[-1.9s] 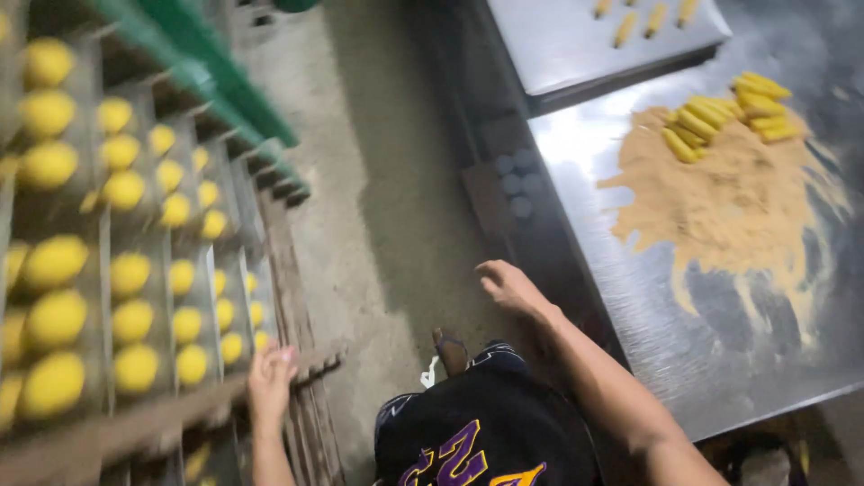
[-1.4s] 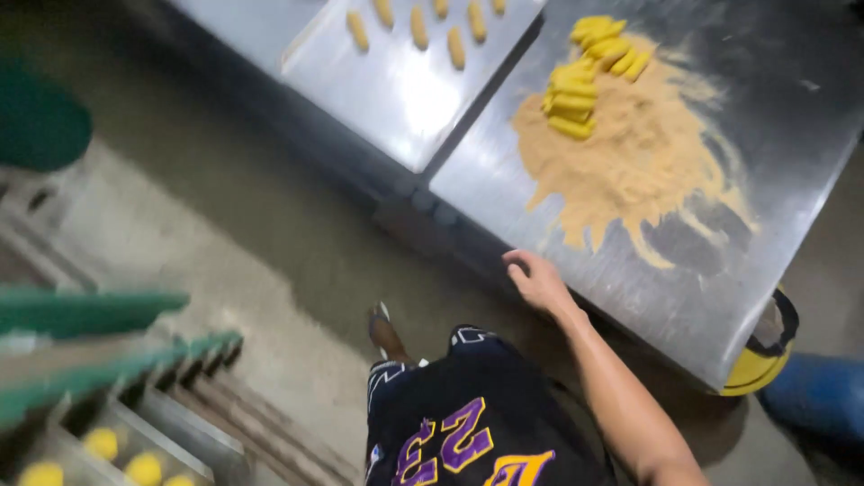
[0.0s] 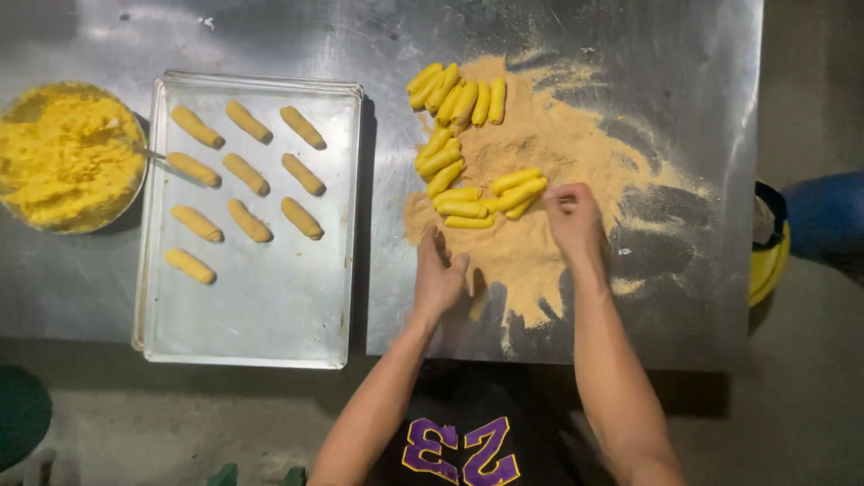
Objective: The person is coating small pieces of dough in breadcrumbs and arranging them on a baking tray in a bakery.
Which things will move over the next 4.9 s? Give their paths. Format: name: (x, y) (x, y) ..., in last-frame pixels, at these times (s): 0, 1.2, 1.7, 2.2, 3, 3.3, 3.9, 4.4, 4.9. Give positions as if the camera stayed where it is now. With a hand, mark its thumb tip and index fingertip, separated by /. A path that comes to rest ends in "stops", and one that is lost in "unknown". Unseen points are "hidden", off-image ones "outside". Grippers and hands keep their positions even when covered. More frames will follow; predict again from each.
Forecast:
small yellow dough roll: hidden hidden hidden hidden hidden hidden (484, 179) (306, 272) (235, 280)
small yellow dough roll: hidden hidden hidden hidden hidden (547, 166) (550, 184) (424, 256) (293, 273)
small yellow dough roll: hidden hidden hidden hidden hidden hidden (531, 173) (399, 249) (267, 266)
left hand: (463, 254)/(433, 225) (450, 203)/(423, 189) (473, 181)/(466, 181) (475, 184)/(455, 174) (459, 193)/(439, 170) (462, 172)/(452, 163) (501, 184)/(488, 155) (306, 272)/(290, 253) (200, 292)/(204, 268)
right hand: (539, 199)/(545, 197) (556, 143)/(563, 137) (542, 161)/(544, 147) (547, 190)/(555, 171) (499, 197)/(516, 168) (524, 176)/(545, 157) (516, 196)/(528, 170) (401, 265)/(406, 241) (257, 284)/(258, 262)

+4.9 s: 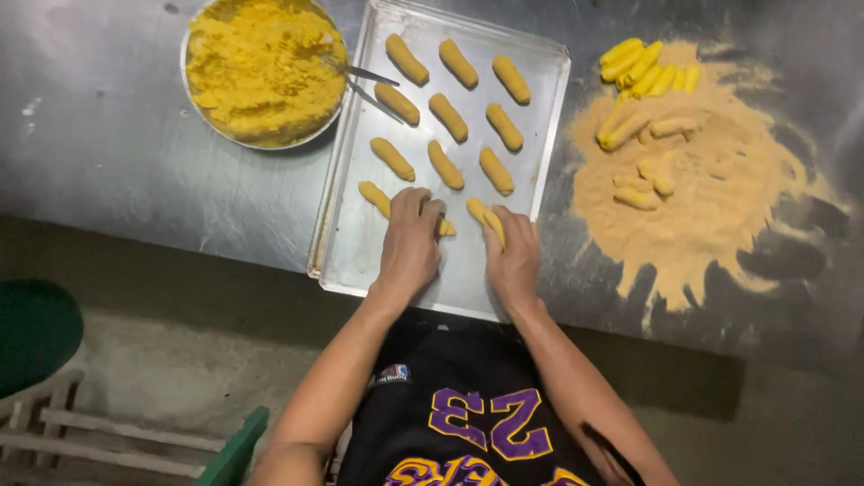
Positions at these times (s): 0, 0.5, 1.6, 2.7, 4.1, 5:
small yellow dough roll: (479, 213) (431, 256) (364, 254) stops
small yellow dough roll: hidden hidden (707, 178) (535, 235) (433, 271) (425, 258)
small yellow dough roll: hidden hidden (700, 196) (633, 223) (476, 266) (476, 273)
left hand: (429, 228)/(440, 205) (385, 236)/(389, 208) (511, 266)/(511, 233) (568, 249)/(558, 236) (430, 274)/(435, 266) (395, 236)/(378, 185)
right hand: (485, 229)/(493, 207) (431, 261)/(433, 233) (736, 184)/(734, 170) (654, 247)/(649, 231) (435, 293)/(445, 274) (432, 243)/(449, 203)

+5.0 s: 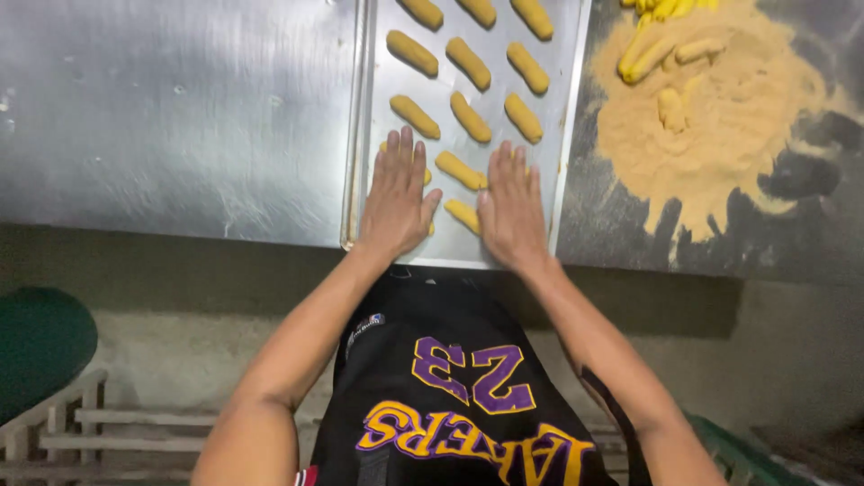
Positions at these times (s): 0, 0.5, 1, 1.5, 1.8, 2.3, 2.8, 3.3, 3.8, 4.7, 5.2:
metal baking tray: (468, 111) (468, 111) (468, 111) (468, 111) (468, 111) (468, 111) (468, 111) (468, 111) (468, 111) (505, 114) (491, 161)
left hand: (441, 192)/(419, 140) (437, 167)/(418, 117) (445, 68)/(417, 10) (455, 13)/outside outside (463, 4)/outside (749, 23)/(739, 58) (787, 49)/(789, 70) (820, 47)/(822, 67) (358, 243)/(353, 219) unknown
right hand: (480, 194)/(494, 151) (455, 163)/(466, 114) (474, 76)/(486, 27) (505, 17)/outside (478, 1)/outside (573, 9)/outside (807, 93)/(827, 73) (844, 134)/(832, 125) (791, 141)/(806, 111) (539, 294)/(550, 281) (520, 365)/(535, 332)

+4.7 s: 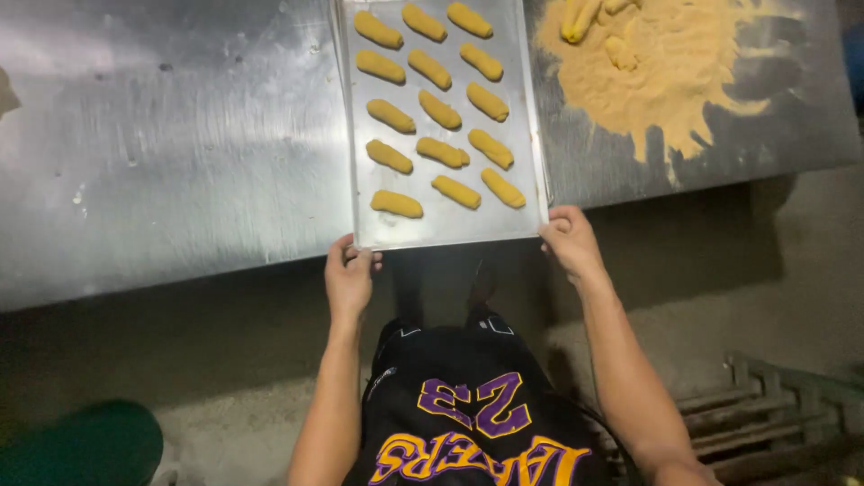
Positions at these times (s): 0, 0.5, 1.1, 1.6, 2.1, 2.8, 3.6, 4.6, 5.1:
metal baking tray: (440, 108) (441, 142) (772, 207) (806, 296) (763, 342) (775, 376) (800, 380) hidden hidden
right hand: (539, 230)/(544, 216) (551, 291)/(550, 259) (804, 371)/(806, 353) (762, 368)/(750, 367) (717, 344)/(713, 348) (724, 390)/(729, 397) (746, 388)/(751, 396) unknown

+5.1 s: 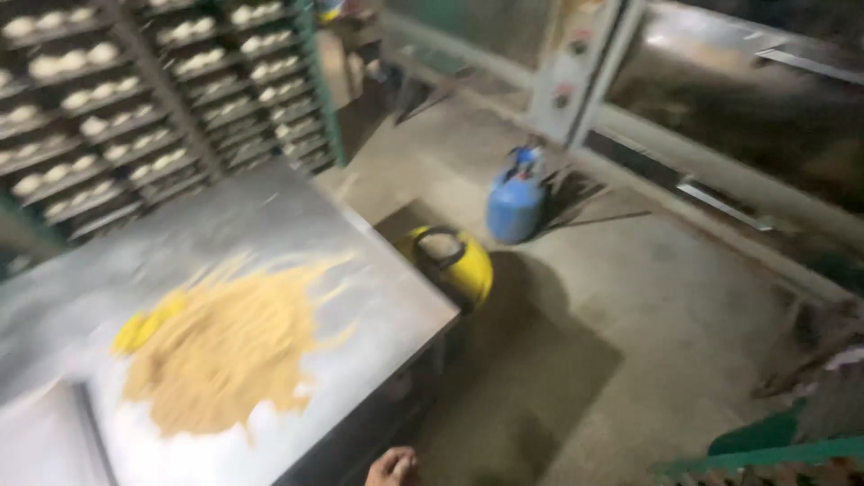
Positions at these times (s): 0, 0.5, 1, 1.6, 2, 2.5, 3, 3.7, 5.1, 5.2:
left hand: (410, 453)/(414, 449) outside outside (200, 378)/(171, 353) (151, 345)/(125, 356) (161, 355)/(165, 363) (120, 349)/(95, 355) (157, 312)/(186, 320) (176, 339)/(162, 334) (178, 337)/(165, 336)

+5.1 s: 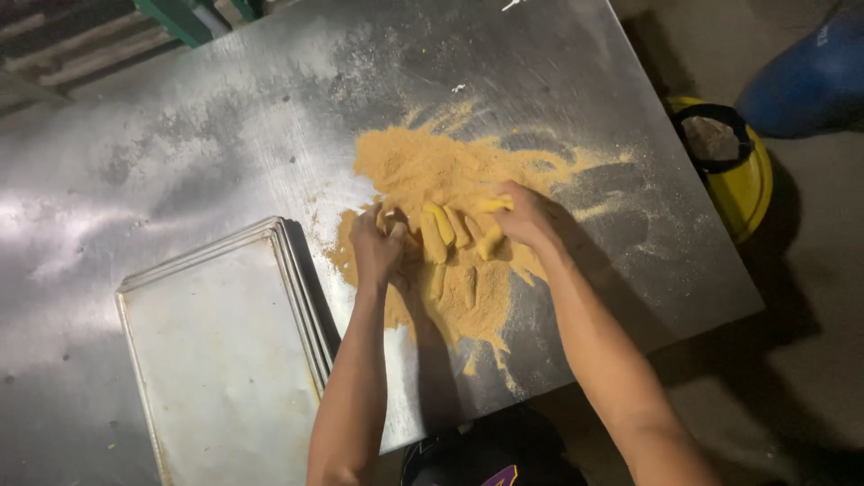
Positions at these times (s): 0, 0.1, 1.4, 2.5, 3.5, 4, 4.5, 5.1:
left hand: (404, 223)/(384, 204) (408, 222)/(388, 210) (417, 243)/(396, 216) (396, 244)/(373, 238) (361, 223)/(344, 226) (383, 198)/(381, 190) (358, 172)/(387, 172) (403, 289)/(388, 285)
right hand: (494, 214)/(493, 194) (497, 212)/(496, 197) (433, 250)/(437, 225) (452, 214)/(457, 197) (463, 184)/(458, 178) (397, 193)/(396, 179) (425, 199)/(425, 174) (498, 255)/(509, 247)

